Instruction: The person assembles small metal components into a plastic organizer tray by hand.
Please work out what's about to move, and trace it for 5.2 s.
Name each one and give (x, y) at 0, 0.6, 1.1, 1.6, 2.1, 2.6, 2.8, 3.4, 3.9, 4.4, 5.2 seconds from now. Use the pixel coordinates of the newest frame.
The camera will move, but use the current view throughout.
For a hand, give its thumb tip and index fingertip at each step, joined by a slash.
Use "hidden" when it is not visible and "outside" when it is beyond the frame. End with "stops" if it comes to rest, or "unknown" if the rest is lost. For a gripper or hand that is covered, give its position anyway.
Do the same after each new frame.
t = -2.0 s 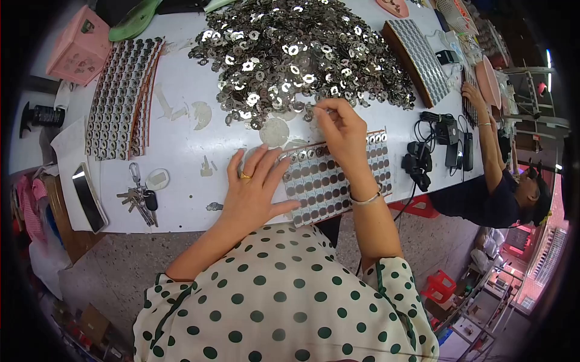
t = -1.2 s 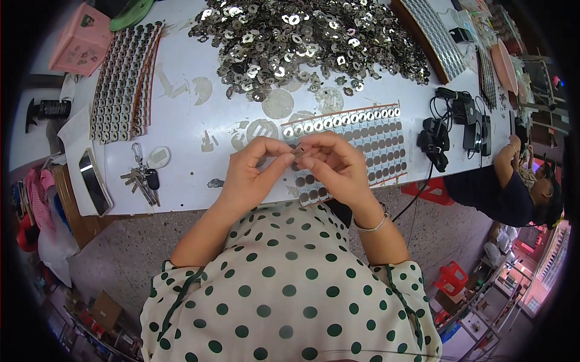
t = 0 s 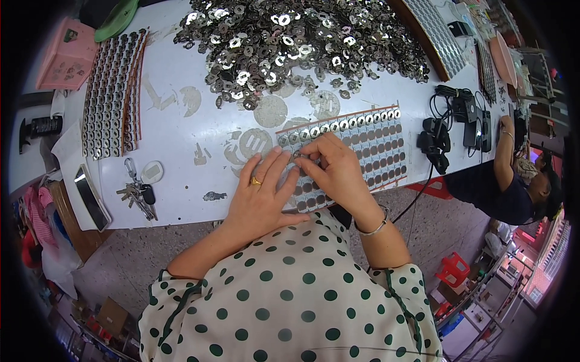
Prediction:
small metal plate: hidden (306, 93) (307, 88) (317, 104) (320, 142) (320, 144) (310, 150) (308, 151) (310, 149) (310, 149) hidden
small metal plate: hidden hidden hidden hidden hidden hidden hidden hidden (324, 137) (329, 142) (313, 155)
left hand: (307, 217)/(293, 171) (306, 214)/(293, 169) (307, 216)/(298, 178) (306, 212)/(299, 178) (309, 216)/(301, 180) (314, 208)/(304, 179) (312, 209)/(306, 184) (312, 214)/(307, 182) (313, 212)/(308, 180) (313, 199)/(309, 171) (312, 173)/(307, 155)
right hand: (301, 162)/(306, 151) (309, 99)/(312, 91) (312, 94)/(309, 83) (325, 102)/(321, 92) (323, 147)/(322, 138) (326, 143)/(326, 136) (319, 151)/(319, 142) (312, 155)/(314, 145) (338, 145)/(339, 131) (330, 154)/(332, 137) (322, 158)/(320, 149)

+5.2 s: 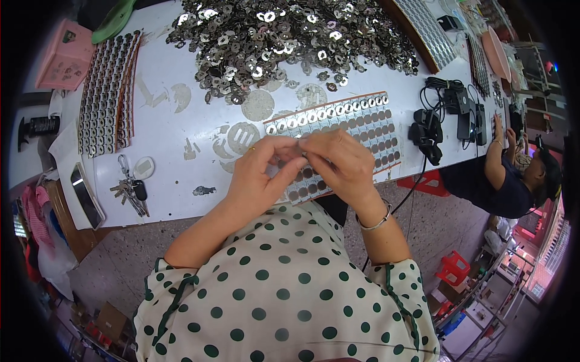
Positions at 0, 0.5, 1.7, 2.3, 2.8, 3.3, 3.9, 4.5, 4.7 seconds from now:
small metal plate: (301, 148) (305, 138) (314, 134) hidden hidden hidden hidden hidden hidden
small metal plate: hidden hidden hidden (326, 83) (312, 101) (306, 144) (314, 136) (312, 138) hidden
left hand: (300, 166)/(294, 148) (294, 169)/(296, 145) (316, 200)/(308, 162) (308, 205)/(301, 173) (311, 202)/(305, 169) (297, 157)/(294, 136) (311, 179)/(308, 154) (317, 202)/(311, 160) (319, 202)/(313, 158)
right hand: (309, 151)/(307, 141) (317, 152)/(310, 141) (321, 136)/(324, 131) (330, 89)/(327, 79) (313, 102)/(309, 84) (309, 152)/(301, 137) (322, 140)/(319, 133) (321, 143)/(320, 134) (341, 102)/(344, 93)

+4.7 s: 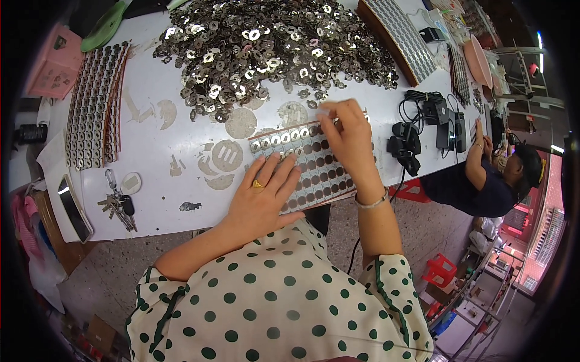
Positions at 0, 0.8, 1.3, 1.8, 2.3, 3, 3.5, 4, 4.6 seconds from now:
small metal plate: (312, 104) (307, 151) (304, 151) (306, 151) (306, 151) hidden hidden hidden hidden
small metal plate: hidden hidden hidden hidden hidden (300, 103) (311, 110) (322, 145) (314, 150)
right hand: (321, 118)/(324, 109) (313, 154)/(312, 147) (308, 155)/(308, 148) (309, 155)/(308, 145) (319, 144)/(320, 132) (314, 116)/(304, 101) (316, 119)/(310, 111) (324, 150)/(323, 140) (317, 154)/(318, 147)

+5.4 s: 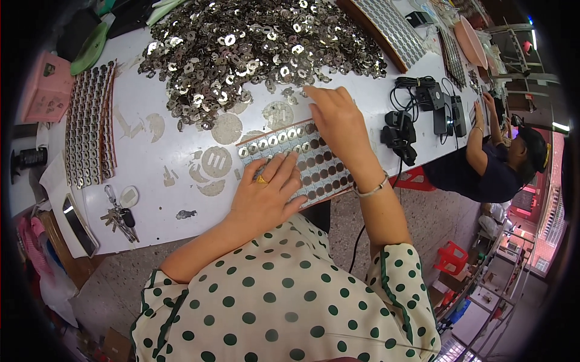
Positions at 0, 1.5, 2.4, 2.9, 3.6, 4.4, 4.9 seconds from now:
small metal plate: (304, 92) (306, 144) (307, 147) (303, 145) hidden hidden hidden
small metal plate: hidden hidden hidden (299, 93) (298, 157) (312, 143) (312, 146)
left hand: (301, 200)/(294, 175) (302, 193)/(303, 169) (303, 195)/(304, 170) (294, 193)/(296, 169) (294, 166)/(290, 154) (303, 191)/(303, 164) (305, 191)/(303, 168)
right hand: (315, 105)/(308, 90) (317, 145)/(314, 138) (317, 150)/(319, 142) (303, 107)/(300, 91) (303, 165)/(302, 152) (316, 145)/(319, 134) (318, 144)/(322, 134)

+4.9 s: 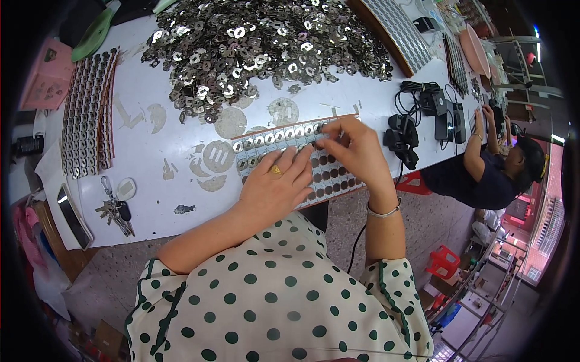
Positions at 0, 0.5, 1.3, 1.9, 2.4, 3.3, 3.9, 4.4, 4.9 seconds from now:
small metal plate: hidden (305, 92) (297, 132) (329, 140) (321, 141) (317, 142) hidden hidden hidden
small metal plate: hidden hidden hidden hidden hidden (336, 138) (336, 159) (340, 139) (342, 139)
left hand: (306, 190)/(305, 166) (308, 189)/(307, 165) (289, 136)/(293, 134) (302, 176)/(307, 168) (294, 178)/(303, 170) (295, 179)/(304, 171) (308, 168)/(310, 165) (316, 179)/(327, 156) (319, 188)/(323, 160)
right hand: (321, 142)/(325, 133) (311, 95)/(308, 85) (304, 142)/(301, 129) (338, 150)/(338, 138) (331, 146)/(330, 138) (328, 144)/(332, 135) (337, 159)/(326, 146) (337, 145)/(336, 138) (335, 142)/(337, 135)

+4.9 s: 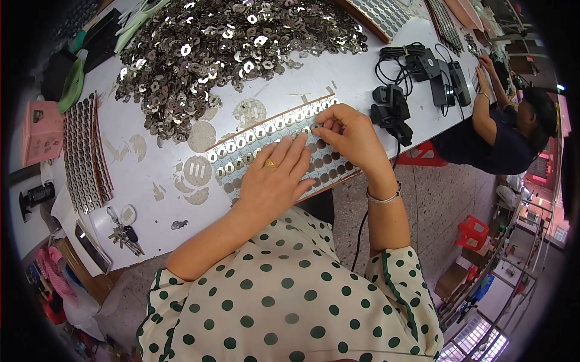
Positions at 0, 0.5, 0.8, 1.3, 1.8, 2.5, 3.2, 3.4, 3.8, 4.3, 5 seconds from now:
gridded organizer tray: (281, 157) (283, 159) (278, 165) (271, 170) (274, 169) stops
small metal plate: (314, 128) (309, 138) (309, 138) hidden hidden hidden hidden hidden hidden hidden hidden
small metal plate: hidden hidden (290, 60) (291, 129) (316, 137) stops
small metal plate: hidden hidden hidden hidden hidden hidden hidden (296, 49) (307, 70) (325, 96) (321, 129)
left hand: (309, 182)/(306, 152) (307, 186)/(305, 157) (303, 191)/(299, 164) (292, 156)/(285, 143) (304, 174)/(305, 158) (315, 204)/(308, 164) stops
right hand: (318, 131)/(319, 123) (320, 107)/(318, 98) (302, 71)/(293, 58) (302, 120)/(294, 103) (324, 136)/(323, 131) (320, 132)/(319, 123) (307, 55)/(308, 44) (301, 55)/(299, 44) (322, 87)/(316, 72) (329, 95)/(323, 89) (322, 132)/(321, 125)

